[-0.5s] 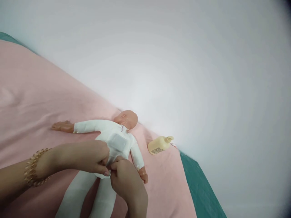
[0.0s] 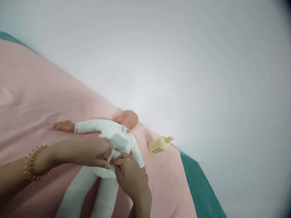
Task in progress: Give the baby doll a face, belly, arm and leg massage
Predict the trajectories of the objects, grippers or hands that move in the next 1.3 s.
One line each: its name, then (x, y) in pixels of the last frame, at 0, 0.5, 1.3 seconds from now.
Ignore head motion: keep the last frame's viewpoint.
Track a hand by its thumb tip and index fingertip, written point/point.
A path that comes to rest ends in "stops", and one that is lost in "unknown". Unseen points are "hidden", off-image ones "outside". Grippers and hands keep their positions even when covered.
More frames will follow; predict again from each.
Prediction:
right hand: (119, 166)/(106, 166) (126, 159)/(115, 154) (121, 141)/(118, 138)

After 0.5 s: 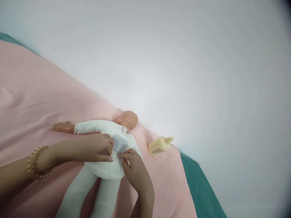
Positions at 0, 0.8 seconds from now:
left hand: (112, 156)/(107, 158) (119, 147)/(118, 139)
right hand: (126, 160)/(114, 154) (121, 141)/(117, 138)

